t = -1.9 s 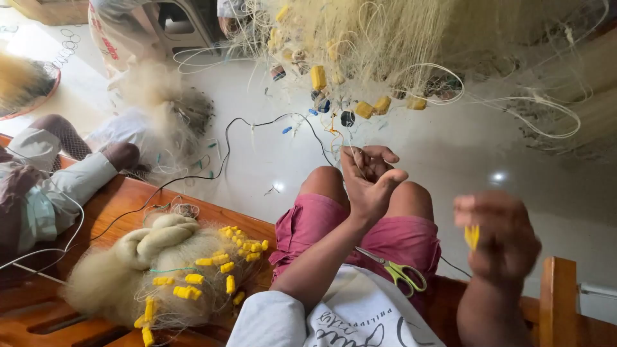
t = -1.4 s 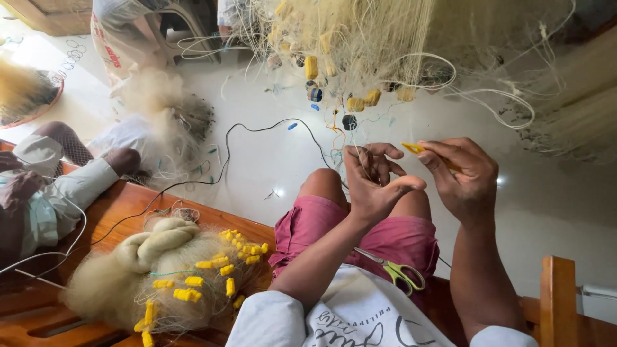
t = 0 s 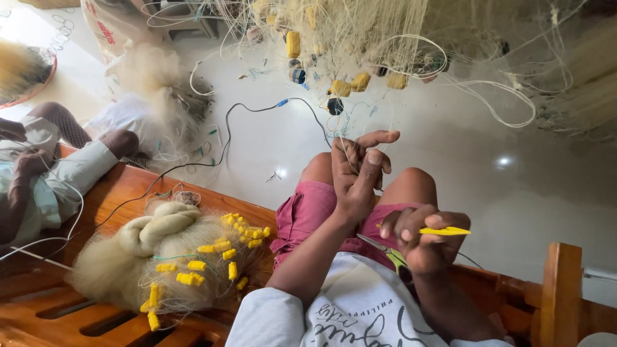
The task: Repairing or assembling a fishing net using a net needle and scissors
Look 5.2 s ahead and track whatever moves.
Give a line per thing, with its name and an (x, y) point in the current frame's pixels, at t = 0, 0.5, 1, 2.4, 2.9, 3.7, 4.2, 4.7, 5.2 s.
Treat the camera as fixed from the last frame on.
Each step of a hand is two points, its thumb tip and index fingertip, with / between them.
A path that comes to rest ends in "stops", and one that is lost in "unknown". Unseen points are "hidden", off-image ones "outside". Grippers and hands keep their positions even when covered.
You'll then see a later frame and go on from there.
yellow netting needle: (439, 231) (409, 226) (404, 207) (475, 113) (441, 145) (535, 206) outside (580, 219) (454, 112)
pale fishing net with line and floats: (347, 37) (346, 44) (348, 33) (360, 12) (375, 10) (375, 4) (378, 7) (364, 10) (346, 14)
left hand: (374, 151)/(358, 158) (371, 155)/(345, 166) (375, 155)/(351, 167) (377, 130)/(348, 145) (412, 131)/(379, 141) (435, 141)/(405, 131) (473, 153)/(475, 155) (351, 149)/(370, 155) (310, 148)/(335, 153)
right hand: (436, 240)/(432, 223) (409, 232)/(402, 220) (403, 213)/(391, 203) (440, 115)/(430, 110) (431, 146)/(424, 126) (540, 216)/(528, 199) outside (587, 228)/(593, 206) (416, 117)/(410, 115)

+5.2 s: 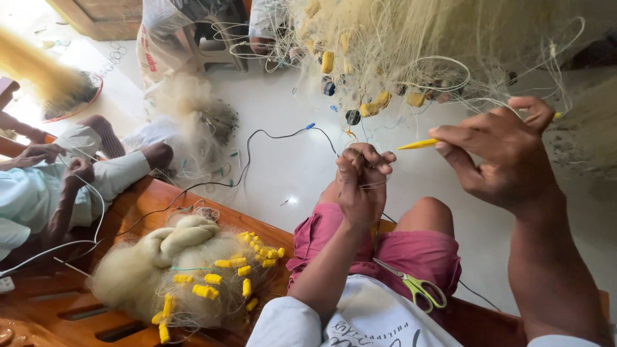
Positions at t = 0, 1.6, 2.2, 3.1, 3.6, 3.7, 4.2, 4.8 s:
yellow netting needle: (472, 133) (531, 235) (481, 114) (400, 185) (453, 70) (443, 62) (464, 78) (473, 138)
pale fishing net with line and floats: (381, 50) (365, 58) (381, 60) (379, 73) (374, 76) (374, 75) (377, 76) (383, 71)
left hand: (341, 160)/(363, 166) (383, 164)/(396, 171) (374, 151)/(379, 161) (381, 164)/(385, 173) (384, 167)/(388, 173) (384, 168)/(384, 176) (402, 171)/(384, 184) (378, 151)/(378, 166)
right hand: (439, 137)/(434, 135) (531, 249)/(502, 228) (461, 124)/(432, 137) (408, 177)/(402, 169) (452, 79)/(446, 70) (443, 71)/(444, 75) (457, 91)/(454, 88) (436, 144)/(429, 142)

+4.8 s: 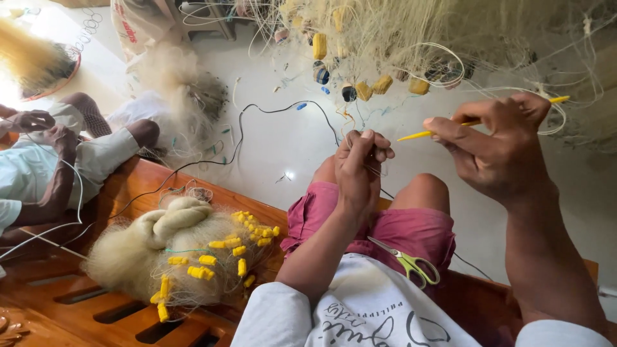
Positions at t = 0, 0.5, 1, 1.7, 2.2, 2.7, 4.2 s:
yellow netting needle: (477, 120) (415, 134) (571, 197) (453, 249) (478, 133) (435, 135) (520, 213)
pale fishing net with line and floats: (376, 40) (378, 32) (384, 32) (396, 38) (387, 34) (383, 20) (392, 34)
left hand: (371, 134)/(371, 151) (395, 127)/(389, 147) (416, 136)/(402, 152) (426, 156)/(397, 161) (396, 136)/(396, 153) (423, 130)/(417, 152) (434, 146)/(405, 161)
right hand: (435, 126)/(427, 125) (415, 146)/(422, 110) (552, 206)/(551, 185) (458, 242)/(444, 233) (456, 134)/(447, 134) (447, 136)/(442, 117) (511, 220)/(512, 215)

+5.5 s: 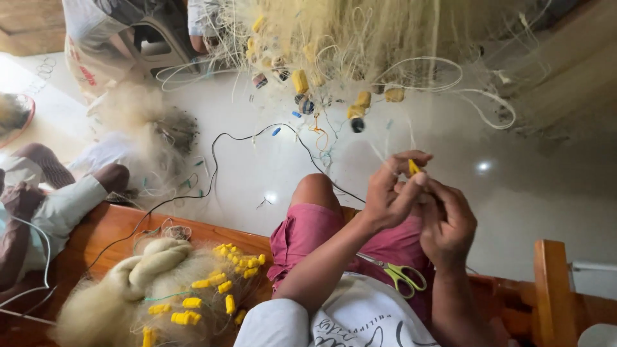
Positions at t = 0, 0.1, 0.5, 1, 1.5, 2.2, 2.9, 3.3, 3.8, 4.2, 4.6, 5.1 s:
yellow netting needle: (415, 172) (406, 175) (393, 198) (397, 190) (408, 181) (395, 205) (400, 206) (397, 203) (387, 192) (408, 181) (461, 182) (559, 205)
green-handled scissors: (392, 270) (392, 270) (392, 270) (396, 274) (475, 222) (451, 163) (448, 164) (450, 158) (461, 173) (377, 274) (386, 276) (386, 276)
pale fishing net with line and floats: (347, 50) (353, 52) (357, 57) (344, 45) (333, 31) (348, 43) (351, 48) (347, 45) (347, 42) (343, 33) (350, 34) (358, 33)
left hand: (424, 173)/(423, 164) (413, 172)/(415, 166) (377, 171)/(384, 170) (380, 166)/(388, 158) (383, 160)/(390, 150) (363, 167)/(381, 161) (369, 169)/(385, 165) (367, 164)/(381, 162) (360, 155)/(377, 152) (390, 158)/(400, 146) (458, 172)/(459, 151) (514, 171)/(524, 164)
right hand: (428, 191)/(428, 178) (418, 195)/(423, 179) (431, 242)/(431, 244) (405, 297)/(398, 268) (468, 230)/(481, 221) (467, 172)/(452, 145) (468, 169)/(448, 143) (474, 161)/(453, 136) (465, 184)/(462, 159) (399, 281)/(389, 273) (468, 200)/(484, 173) (561, 189)/(529, 197)

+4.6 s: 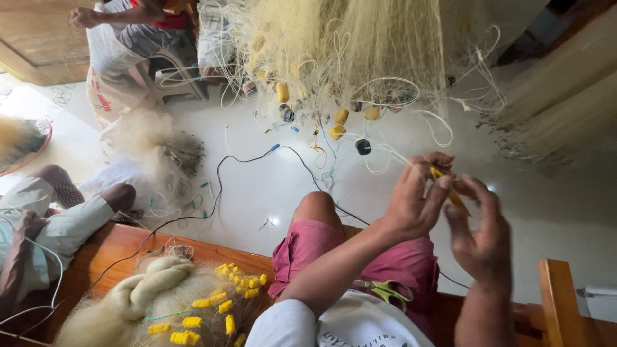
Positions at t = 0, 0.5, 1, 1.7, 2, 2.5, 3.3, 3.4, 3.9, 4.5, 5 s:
yellow netting needle: (449, 191) (543, 212) (577, 188) (601, 180) (582, 177) (475, 181) (604, 162) (601, 163) (580, 169) (431, 169) (505, 183)
pale fishing net with line and floats: (342, 60) (349, 59) (353, 66) (355, 63) (356, 73) (364, 69) (360, 60) (358, 62) (371, 71) (360, 73) (349, 77)
left hand: (444, 180)/(446, 162) (496, 179)/(505, 172) (557, 178)/(573, 163) (408, 179)/(391, 167) (413, 193)/(397, 181) (461, 194)/(452, 178) (347, 130)/(347, 120) (355, 145)/(349, 135) (350, 171)/(346, 172) (355, 187)/(363, 180) (318, 181)/(333, 169)
right hand: (457, 208)/(470, 183) (543, 196)/(515, 206) outside outside (616, 144)/(598, 138) (494, 177)/(441, 162) (597, 130)/(585, 137) (601, 131)/(585, 137) (592, 140)/(573, 145) (420, 155)/(396, 153) (497, 159)/(485, 157)

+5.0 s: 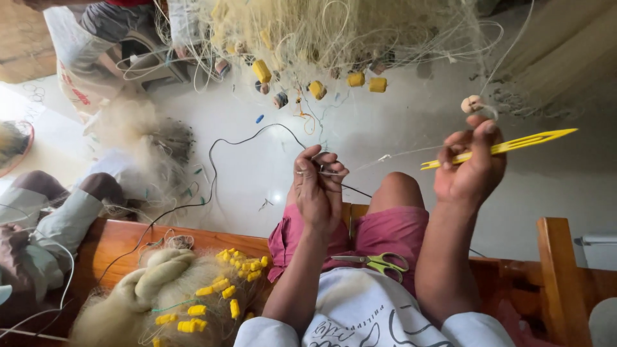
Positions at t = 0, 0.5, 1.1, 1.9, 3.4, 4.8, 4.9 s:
yellow netting needle: (499, 148) (465, 131) (422, 165) (425, 171) (425, 178) (419, 190) (422, 189)
pale fishing net with line and floats: (323, 43) (323, 58) (314, 67) (311, 64) (315, 67) (313, 63) (313, 61)
left hand: (301, 162)/(316, 148) (316, 179)/(331, 165) (314, 183)/(329, 165) (330, 171)/(326, 157) (311, 180)/(319, 166) (337, 189)/(331, 162) (338, 184)/(330, 161)
right hand: (490, 123)/(478, 121) (459, 112)/(446, 118) (400, 154)/(404, 157) (413, 154)/(412, 158) (382, 168)/(409, 152) (380, 178)/(408, 158) (383, 178)/(411, 158)

